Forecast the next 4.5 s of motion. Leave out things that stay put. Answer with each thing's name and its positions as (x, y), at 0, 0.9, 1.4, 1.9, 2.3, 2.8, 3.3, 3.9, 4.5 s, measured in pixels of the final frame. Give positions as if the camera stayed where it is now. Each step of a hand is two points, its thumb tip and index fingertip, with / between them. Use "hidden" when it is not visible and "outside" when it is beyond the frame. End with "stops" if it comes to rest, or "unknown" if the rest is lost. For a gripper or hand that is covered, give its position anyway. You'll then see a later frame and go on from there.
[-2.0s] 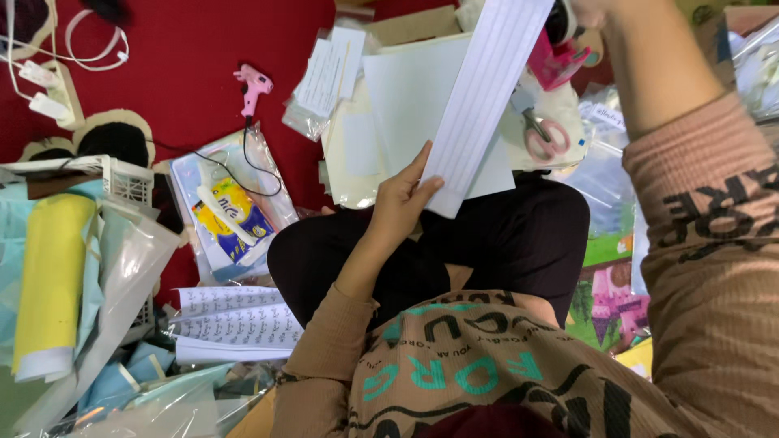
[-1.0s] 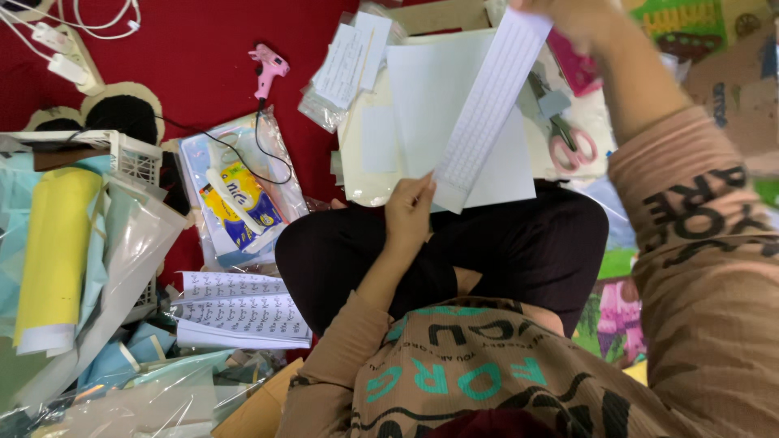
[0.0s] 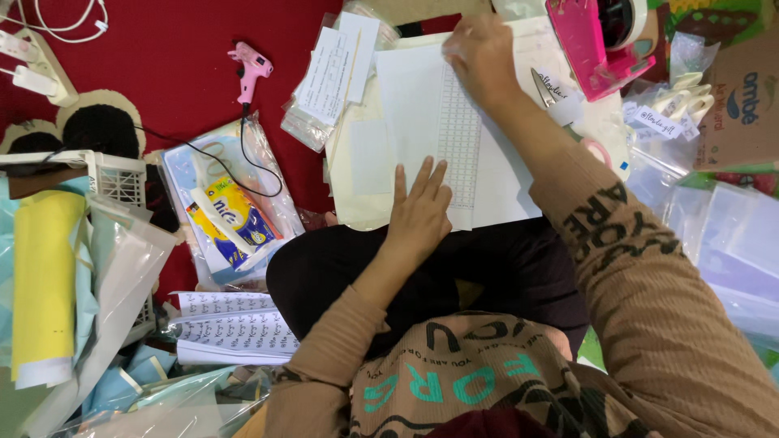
folded white paper with printed grid: (459, 140) (459, 132) (460, 133) (460, 129) (461, 133) (459, 130) (456, 135) (462, 122) (455, 142)
left hand: (439, 218)/(441, 200) (474, 209)/(472, 169) (479, 214)/(474, 180) (478, 222)/(481, 183) (468, 238)/(479, 199) (455, 240)/(475, 211) (450, 240)/(477, 218) (505, 150)/(495, 100) (472, 236)/(475, 216)
right hand: (447, 56)/(445, 52) (436, 101)/(443, 61) (439, 128)/(441, 89) (459, 160)/(447, 130) (461, 96)/(450, 61) (451, 164)/(447, 127) (467, 119)/(460, 82) (479, 51)/(477, 12) (472, 71)/(461, 39)

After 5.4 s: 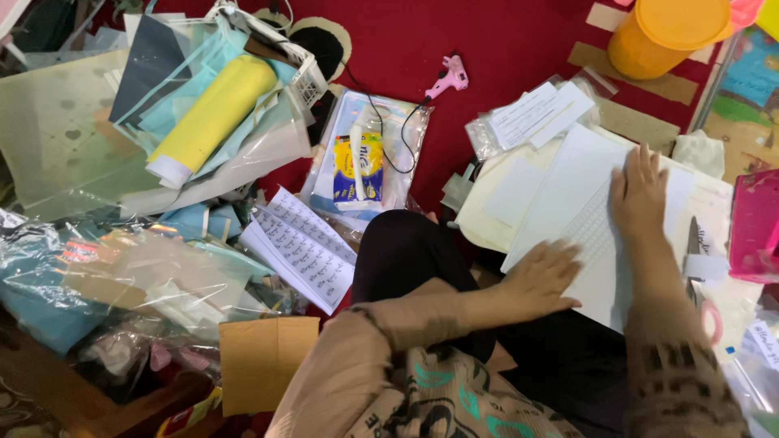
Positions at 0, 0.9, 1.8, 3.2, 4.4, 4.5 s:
folded white paper with printed grid: (587, 221) (590, 229) (614, 224) (605, 211) stops
pink-handled scissors: (699, 286) (699, 286) (699, 286) (682, 345) (631, 323) (634, 326)
left hand: (579, 311)/(584, 263) (571, 296)/(567, 285) (651, 248)/(666, 216) (582, 300)/(586, 287) (567, 301)/(577, 286) (567, 299)/(575, 289)
right hand: (615, 176)/(630, 151) (619, 202)/(643, 186) (659, 329)/(674, 321) (650, 389)/(678, 353) (605, 355)/(652, 330) (617, 360)/(652, 332)

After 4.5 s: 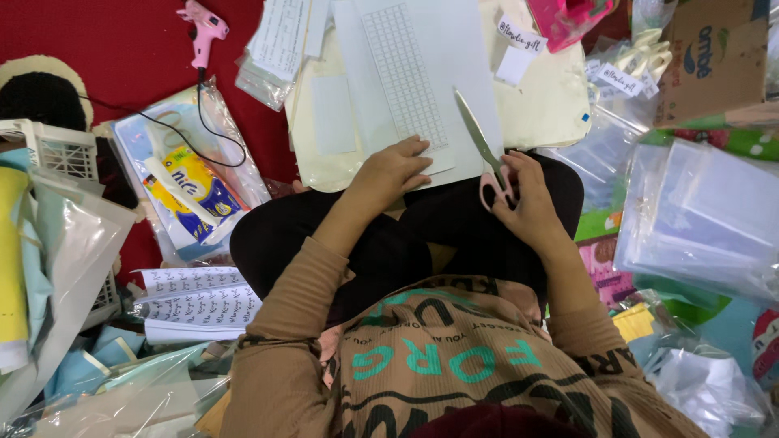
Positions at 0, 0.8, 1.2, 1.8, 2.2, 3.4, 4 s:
pink-handled scissors: (492, 161) (496, 166) (505, 203) (484, 196) (487, 199) (505, 78) (510, 77)
left hand: (429, 180)/(430, 165) (420, 157)/(423, 156) (422, 149)/(424, 150) (450, 192)/(457, 136) (449, 155)/(448, 151) (430, 156)/(443, 107) (407, 103)/(422, 71)
right hand: (497, 200)/(505, 157) (493, 210)/(522, 190) (499, 255)/(538, 221) (474, 241)/(514, 218) (482, 249)/(522, 221) (485, 112)/(476, 83) (439, 131)/(456, 125)

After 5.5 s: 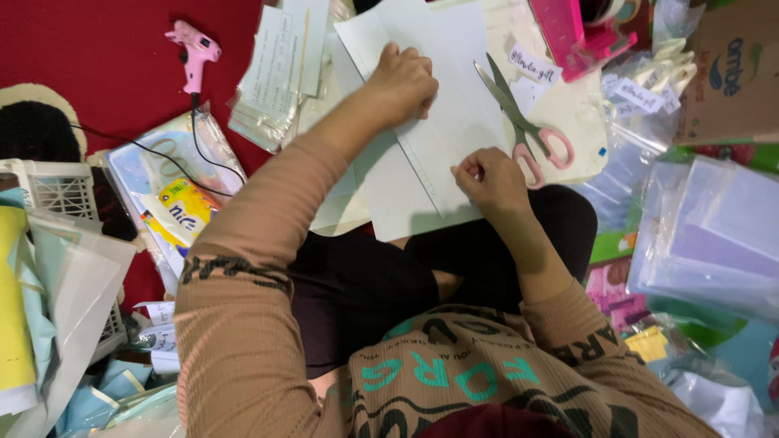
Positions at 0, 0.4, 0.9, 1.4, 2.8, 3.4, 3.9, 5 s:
left hand: (419, 115)/(424, 103) (421, 115)/(409, 69) (427, 119)/(407, 64) (430, 125)/(406, 65) (424, 131)/(401, 62) (425, 167)/(401, 105) (408, 150)/(366, 50) (429, 185)/(384, 94)
right hand: (456, 171)/(468, 177) (456, 174)/(468, 177) (457, 173)/(465, 178) (457, 171)/(463, 178) (427, 208)/(409, 185) (425, 209)/(407, 187) (438, 231)/(423, 209) (459, 209)/(463, 179)

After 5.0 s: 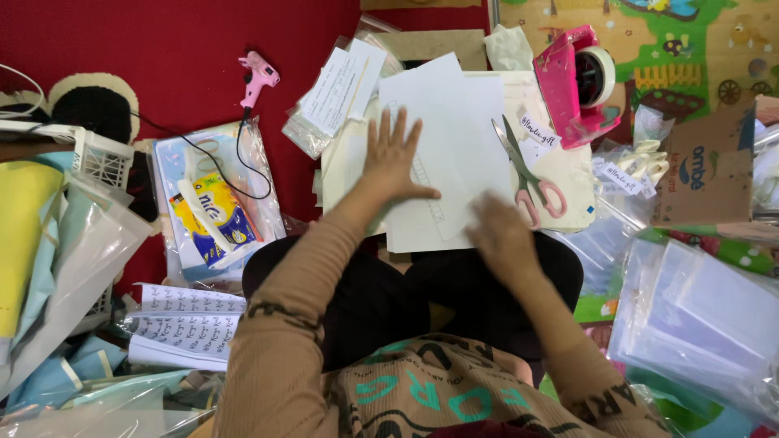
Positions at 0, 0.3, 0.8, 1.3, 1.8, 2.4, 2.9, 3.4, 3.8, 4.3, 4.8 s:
folded white paper with printed grid: (443, 144) (444, 142) (442, 133) (441, 139) (443, 142) (444, 143) (441, 140) (466, 106) (492, 102) (450, 130) (441, 141)
left hand: (445, 200)/(419, 123) (452, 215)/(444, 144) (432, 179)/(419, 110) (435, 162)/(419, 89) (452, 166)/(440, 122) (466, 250)/(467, 219) (455, 205)/(410, 172) (477, 225)/(395, 167) (458, 220)/(423, 171) (408, 224)/(413, 214) (419, 214)/(446, 233)
right hand: (466, 230)/(472, 203) (484, 191)/(508, 154) (424, 230)/(430, 195) (427, 249)/(429, 211) (437, 263)/(437, 228) (497, 203)/(515, 176) (487, 181)/(500, 177) (502, 194)/(509, 191) (514, 200)/(517, 187) (485, 201)/(487, 191) (535, 195)/(559, 183)

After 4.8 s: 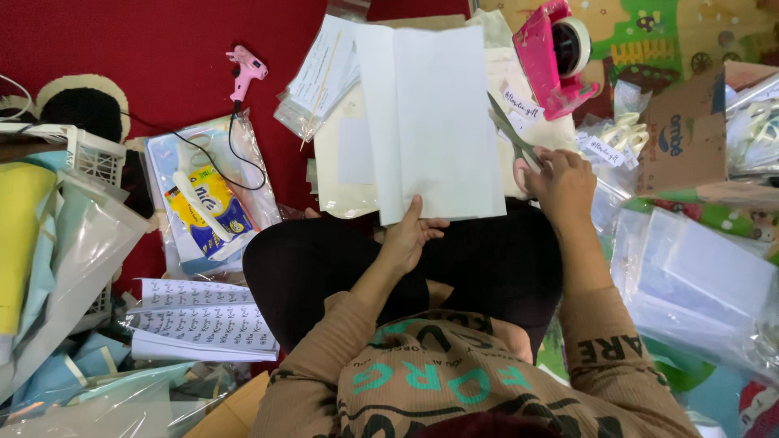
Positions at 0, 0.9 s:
folded white paper with printed grid: (430, 122) outside
pink-handled scissors: (523, 148) (547, 190)
left hand: (413, 193)/(440, 210) (421, 115)/(422, 124)
right hand: (522, 169)/(544, 155) (536, 224)/(521, 207)

